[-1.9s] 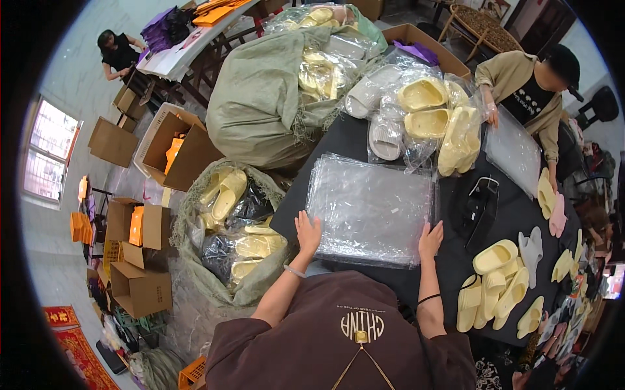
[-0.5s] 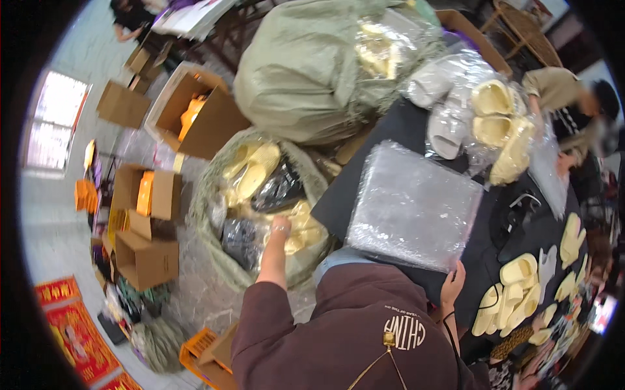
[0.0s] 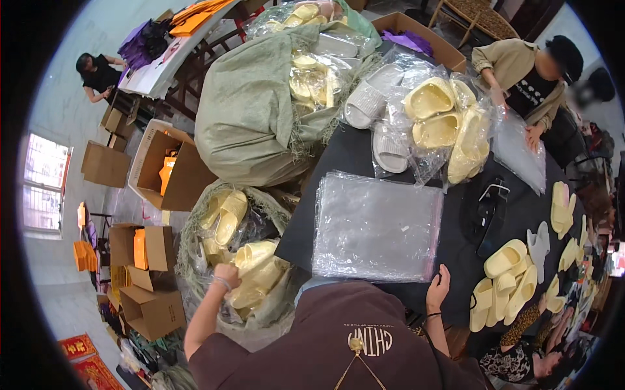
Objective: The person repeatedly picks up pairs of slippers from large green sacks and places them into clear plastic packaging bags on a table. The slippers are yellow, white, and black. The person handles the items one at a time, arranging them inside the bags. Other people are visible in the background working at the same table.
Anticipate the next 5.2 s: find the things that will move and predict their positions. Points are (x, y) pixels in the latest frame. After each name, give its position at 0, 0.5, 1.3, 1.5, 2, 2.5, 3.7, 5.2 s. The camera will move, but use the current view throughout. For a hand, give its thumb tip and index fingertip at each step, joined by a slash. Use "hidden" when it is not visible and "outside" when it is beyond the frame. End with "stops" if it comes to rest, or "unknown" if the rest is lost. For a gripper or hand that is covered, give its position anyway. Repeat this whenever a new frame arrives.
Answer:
bagged yellow slippers: (256, 271) (239, 170) (353, 119) (341, 134) stops
bunch of bagged yellow and black slippers: (232, 216) (232, 216) (232, 216) (232, 216) (232, 216) (230, 217) (205, 223) (331, 51)
left hand: (241, 280)/(233, 276) (188, 191)/(175, 179) (336, 128)/(334, 112) (299, 199)/(285, 188) (245, 241)/(259, 248) (228, 232)/(237, 233) (202, 253)/(202, 258) (267, 27)/(275, 29)
right hand: (438, 276)/(442, 267) (438, 270)/(442, 259) (438, 287)/(445, 278) (435, 283)/(441, 274) (434, 275)/(441, 263) (420, 285)/(429, 270) (422, 271)/(431, 257) (433, 271)/(446, 260)

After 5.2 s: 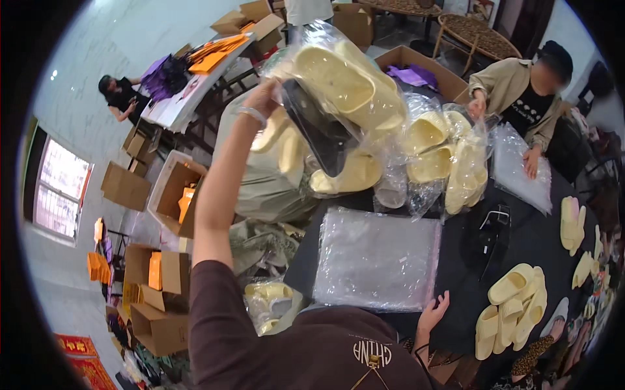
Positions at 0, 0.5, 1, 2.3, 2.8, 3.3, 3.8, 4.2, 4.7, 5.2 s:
bunch of bagged yellow and black slippers: (332, 97) (350, 111) (309, 118) (311, 127) stops
bunch of bagged black and yellow slippers: (244, 302) (244, 302) (244, 302) (244, 302) (253, 309) (250, 303) (269, 306) stops
left hand: (274, 78)/(281, 79) (311, 120)/(317, 120) (265, 132)/(277, 133) (253, 304)/(245, 296) (254, 333)/(257, 326) (241, 322)/(245, 320) (275, 328)/(272, 334) (277, 328)/(267, 339) (277, 326)/(280, 336) (269, 326)/(273, 327)
right hand: (435, 302)/(448, 292) (433, 310)/(446, 301) (429, 298)/(440, 287) (399, 293)/(397, 277) (402, 301)/(402, 285) (406, 301)/(407, 286) (405, 300)/(405, 286) (332, 315)/(324, 313) (244, 355)/(220, 327) (322, 302)/(321, 278)

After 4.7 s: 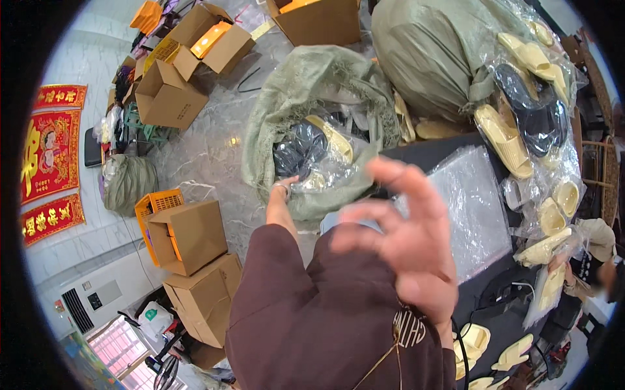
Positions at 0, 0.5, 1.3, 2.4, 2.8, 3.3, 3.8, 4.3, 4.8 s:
bunch of bagged black and yellow slippers: (305, 149) (304, 147) (385, 83) (537, 157) (525, 170) stops
pair of white slippers: (328, 164) (328, 164) (328, 164) (328, 164) (328, 164) (328, 164) (328, 164) (328, 164) (314, 161)
open green woven sack: (320, 132) (320, 132) (320, 132) (320, 132) (320, 132) (320, 132) (328, 133) (323, 138) (396, 170)
left hand: (298, 176)/(287, 186) (294, 172)/(295, 175) (372, 96)/(374, 93) (568, 173)/(559, 154) (483, 180)/(489, 162) (354, 175)/(351, 162) (306, 199)/(298, 202) (301, 160)/(293, 141) (324, 165)/(312, 142)
right hand: (372, 270)/(372, 194) (427, 225)/(445, 201) (447, 244)/(463, 235) (452, 272)/(462, 272) (453, 264)/(464, 262) (444, 233)/(452, 222) (422, 244)/(430, 233) (420, 245)/(428, 233) (421, 249)/(429, 239)

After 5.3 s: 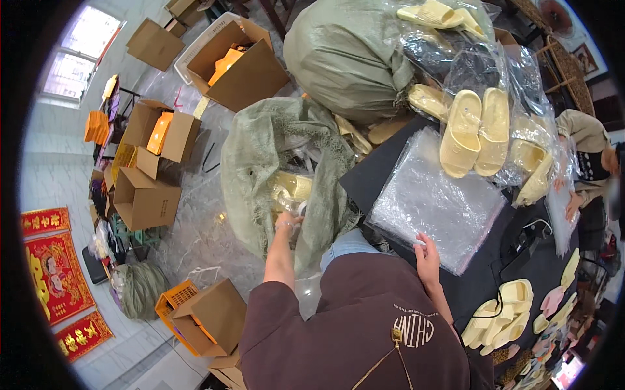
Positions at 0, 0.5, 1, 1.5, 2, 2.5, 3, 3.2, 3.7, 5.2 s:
pair of white slippers: (295, 208) (291, 201) (442, 191) (452, 206) (455, 190) (439, 223) (448, 229) (449, 233) (446, 225) (428, 208)
clear plastic slipper bag: (293, 208) (304, 205) (507, 219) (475, 216) (500, 222) (449, 227) (466, 238) (469, 247) (464, 242) (440, 217)
left hand: (303, 218)/(292, 215) (267, 206)/(260, 207) (358, 155)/(358, 154) (434, 168)/(440, 173) (452, 240)/(449, 211) (439, 307)/(442, 302) (415, 199)/(417, 187) (444, 212)/(451, 204) (474, 268)/(484, 265) (464, 232)/(471, 222)
right hand: (418, 246)/(421, 234) (422, 243)/(424, 232) (457, 236)/(466, 214) (482, 250)/(481, 243) (465, 229)/(457, 199) (485, 234)/(490, 220) (472, 254)/(478, 248) (444, 221)/(447, 212) (445, 215)/(451, 210) (455, 208)/(460, 205)

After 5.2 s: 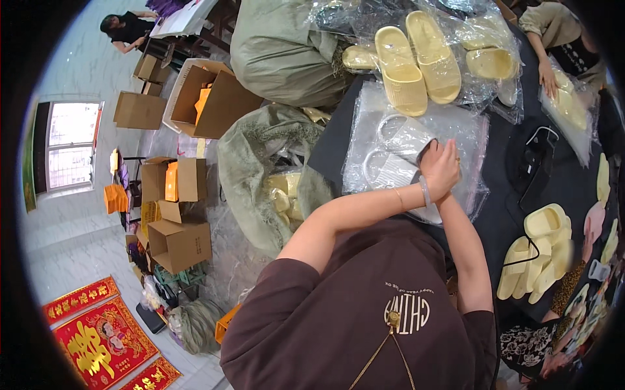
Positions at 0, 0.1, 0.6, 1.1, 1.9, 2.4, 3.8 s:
bunch of bagged black and yellow slippers: (418, 58) (418, 58) (418, 58) (413, 57) outside outside hidden
pair of white slippers: (402, 158) (399, 157) (412, 169) (408, 174) (408, 167) (413, 170) (409, 148)
clear plastic slipper bag: (412, 162) (410, 162) (414, 169) (414, 175) (415, 170) (418, 173) (413, 152)
left hand: (449, 170)/(453, 156) (448, 166)/(453, 152) (362, 124)/(352, 113) (387, 79)/(387, 78) outside (372, 33)/(374, 33) (355, 185)/(347, 182)
right hand: (432, 148)/(437, 144) (432, 149)/(435, 143) (469, 181)/(484, 178) (460, 184)/(463, 179) (458, 180)/(460, 176) (465, 184)/(469, 181) (466, 203)/(473, 196)

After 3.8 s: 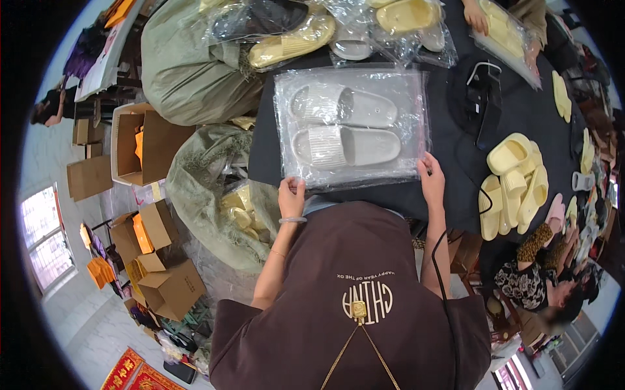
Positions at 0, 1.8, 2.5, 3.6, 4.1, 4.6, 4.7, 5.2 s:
left hand: (302, 180)/(293, 179) (298, 241)/(291, 242) (288, 265)/(285, 262) (287, 246)/(288, 242) (282, 228)/(287, 233) (280, 256)/(280, 253) (268, 223)/(266, 220) (306, 140)/(296, 128)
right hand: (420, 163)/(426, 153) (439, 193)/(439, 190) (408, 271)/(411, 264) (412, 258)/(409, 257) (416, 242)/(410, 248) (409, 250)/(409, 251) (414, 226)/(414, 225) (425, 127)/(427, 123)

